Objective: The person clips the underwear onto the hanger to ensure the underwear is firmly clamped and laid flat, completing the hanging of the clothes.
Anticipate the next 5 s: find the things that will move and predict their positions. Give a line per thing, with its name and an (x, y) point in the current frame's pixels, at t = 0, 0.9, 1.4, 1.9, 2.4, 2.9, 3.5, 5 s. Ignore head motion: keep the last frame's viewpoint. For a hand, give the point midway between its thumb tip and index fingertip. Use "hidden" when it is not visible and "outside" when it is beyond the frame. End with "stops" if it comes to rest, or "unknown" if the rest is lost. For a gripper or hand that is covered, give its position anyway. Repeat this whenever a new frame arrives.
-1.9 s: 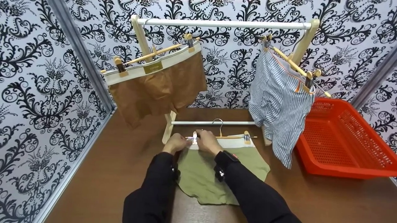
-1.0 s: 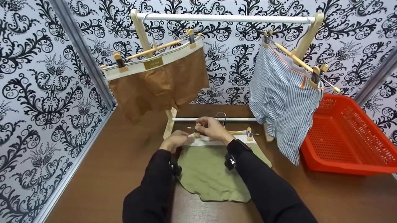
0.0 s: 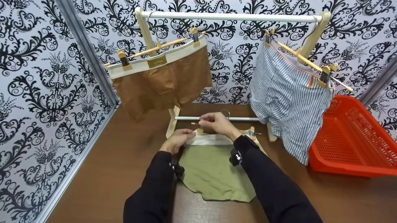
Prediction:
left hand: (197, 136) (196, 134) (196, 135) (194, 134) (195, 134) (195, 134) (196, 122) (250, 132)
right hand: (201, 123) (201, 124) (201, 123) (195, 129) (195, 130) (196, 130) (237, 128) (256, 145)

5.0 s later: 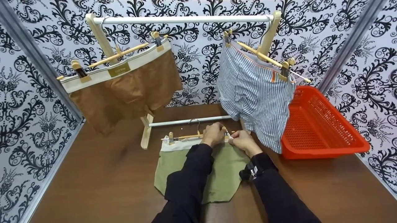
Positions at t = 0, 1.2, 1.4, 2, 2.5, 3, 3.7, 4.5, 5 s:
left hand: (225, 130) (227, 125) (227, 124) (229, 126) (229, 126) (229, 124) (227, 119) (230, 127) (228, 128)
right hand: (232, 142) (228, 136) (228, 135) (234, 133) (232, 132) (236, 131) stops

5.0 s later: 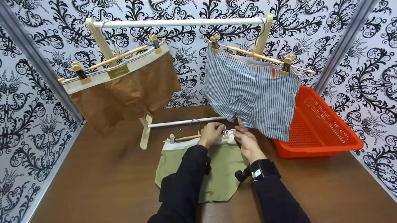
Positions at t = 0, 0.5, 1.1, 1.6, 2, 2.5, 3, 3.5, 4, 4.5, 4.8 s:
olive green underwear with white waistband: (202, 168) (203, 169) (205, 169) (205, 169) (205, 169) (201, 168) (200, 155) (215, 121) (207, 99) (200, 92) (198, 96)
wooden clip hanger: (199, 136) (199, 137) (198, 137) (198, 137) (199, 138) (196, 132) (196, 118) (211, 86) (207, 58) (200, 50) (196, 54)
left hand: (226, 128) (221, 129) (189, 140) (183, 144) (182, 144) (178, 136) (177, 118) (176, 83) (187, 58) (187, 42) (187, 46)
right hand: (234, 132) (236, 132) (226, 135) (224, 145) (224, 145) (226, 136) (223, 126) (238, 101) (226, 81) (212, 72) (206, 75)

